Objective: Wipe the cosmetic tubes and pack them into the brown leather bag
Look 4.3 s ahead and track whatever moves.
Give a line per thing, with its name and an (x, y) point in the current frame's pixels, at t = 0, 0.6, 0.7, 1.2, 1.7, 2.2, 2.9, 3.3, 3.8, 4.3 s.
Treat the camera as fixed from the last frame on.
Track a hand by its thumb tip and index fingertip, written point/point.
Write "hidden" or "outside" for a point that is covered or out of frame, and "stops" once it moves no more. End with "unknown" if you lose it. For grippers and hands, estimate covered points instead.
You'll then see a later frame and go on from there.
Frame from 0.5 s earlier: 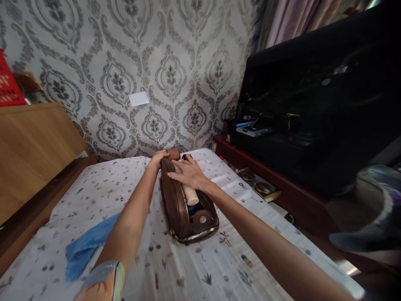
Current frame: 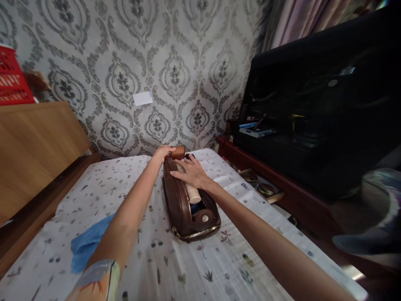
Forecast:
left hand: (174, 144)/(174, 145) (180, 150)/(178, 148) (179, 152)/(178, 149) (180, 152)/(181, 152) (181, 161)/(187, 154) (180, 163)/(188, 156) (192, 197)/(183, 172) (193, 202)/(184, 176) stops
right hand: (170, 173)/(175, 161) (170, 172)/(175, 160) (170, 172)/(175, 160) (178, 163)/(184, 148) (191, 160)/(186, 157) (213, 174)/(197, 176) (201, 188)/(199, 172) (198, 170)/(195, 160) (188, 152)/(194, 168) (190, 168)/(191, 157)

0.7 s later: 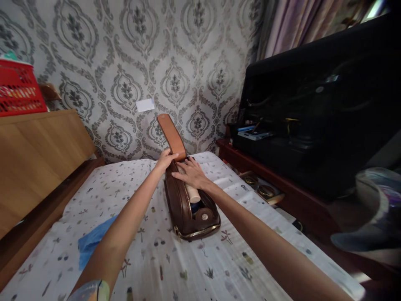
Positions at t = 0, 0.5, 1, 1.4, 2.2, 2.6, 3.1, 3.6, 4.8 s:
left hand: (180, 154)/(179, 152) (181, 154)/(181, 155) (182, 163)/(188, 157) (181, 165)/(188, 159) (192, 196)/(183, 173) (194, 201)/(184, 176) (194, 201)/(185, 176) (195, 202)/(185, 176) (179, 165)/(178, 158)
right hand: (172, 174)/(177, 162) (179, 165)/(185, 150) (191, 162)/(187, 159) (210, 174)/(197, 177) (200, 187)/(198, 173) (197, 171)/(195, 162) (188, 154)/(194, 169) (190, 169)/(191, 159) (188, 174)/(187, 165)

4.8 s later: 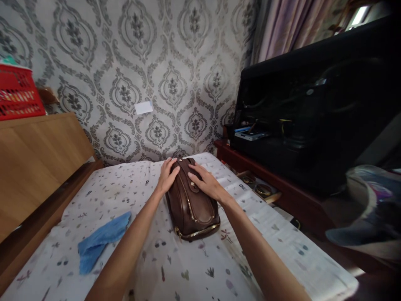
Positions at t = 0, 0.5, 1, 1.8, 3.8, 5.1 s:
left hand: (178, 166)/(177, 160) (177, 167)/(177, 160) (176, 167)/(176, 161) (167, 167)/(168, 154) unknown
right hand: (188, 175)/(186, 166) (185, 161)/(184, 160) (178, 176)/(182, 162) (169, 175)/(174, 160) (171, 180)/(174, 165) (171, 180)/(173, 166)

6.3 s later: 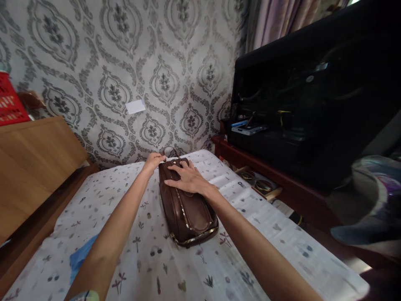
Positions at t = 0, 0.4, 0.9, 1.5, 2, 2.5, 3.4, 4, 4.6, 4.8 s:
left hand: (167, 156)/(163, 161) (174, 153)/(172, 154) (183, 152)/(178, 153) (168, 157)/(165, 160) (168, 158)/(165, 162) (167, 160)/(165, 165) (182, 154)/(178, 159) (178, 158)/(174, 161) (166, 163)/(162, 169) (168, 169)/(162, 176)
right hand: (164, 182)/(168, 168) (164, 182)/(167, 170) (165, 183)/(168, 170) (171, 192)/(175, 176) (170, 189)/(173, 176) (171, 193)/(175, 177) (171, 198)/(177, 181) (173, 199)/(178, 181) (172, 203)/(178, 184) (172, 203)/(178, 183)

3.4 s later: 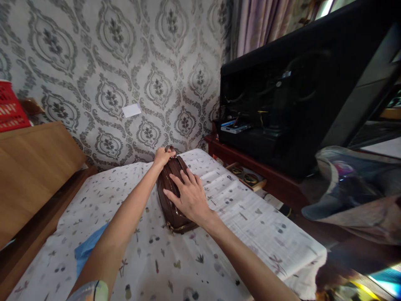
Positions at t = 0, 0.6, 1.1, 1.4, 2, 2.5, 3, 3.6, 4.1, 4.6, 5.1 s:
left hand: (176, 152)/(172, 157) (172, 155)/(168, 158) (161, 161)/(158, 166) (163, 165)/(157, 171) (177, 155)/(175, 154) (179, 157)/(176, 160) (178, 160)/(176, 163) (177, 157)/(173, 161) (184, 161)/(180, 167) (166, 167)/(160, 171) (165, 172)/(161, 177)
right hand: (166, 190)/(171, 175) (167, 190)/(172, 175) (167, 194)/(172, 178) (167, 194)/(172, 177) (178, 200)/(184, 182) (177, 201)/(184, 181) (192, 197)/(194, 181) (199, 192)/(193, 181) (198, 191)/(194, 181) (180, 209)/(194, 182) (181, 206)/(192, 182)

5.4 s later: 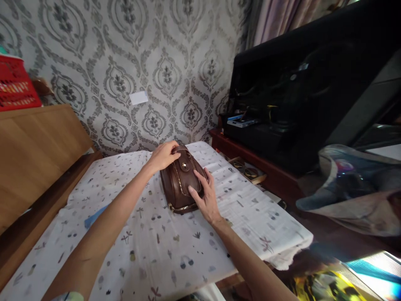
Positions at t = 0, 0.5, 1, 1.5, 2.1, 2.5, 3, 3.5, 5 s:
left hand: (179, 154)/(180, 152) (192, 150)/(184, 155) (186, 154)/(182, 155) (176, 157)/(167, 162) (176, 177)/(173, 165) (177, 181)/(179, 176) (192, 194)/(199, 187) (191, 194)/(197, 187) (193, 196)/(201, 187)
right hand: (190, 187)/(193, 172) (190, 185)/(191, 173) (190, 188)/(194, 172) (190, 187)/(192, 172) (191, 186)/(193, 172) (190, 187)/(193, 172) (197, 169)/(195, 157) (198, 154)/(193, 153) (200, 161)/(198, 167)

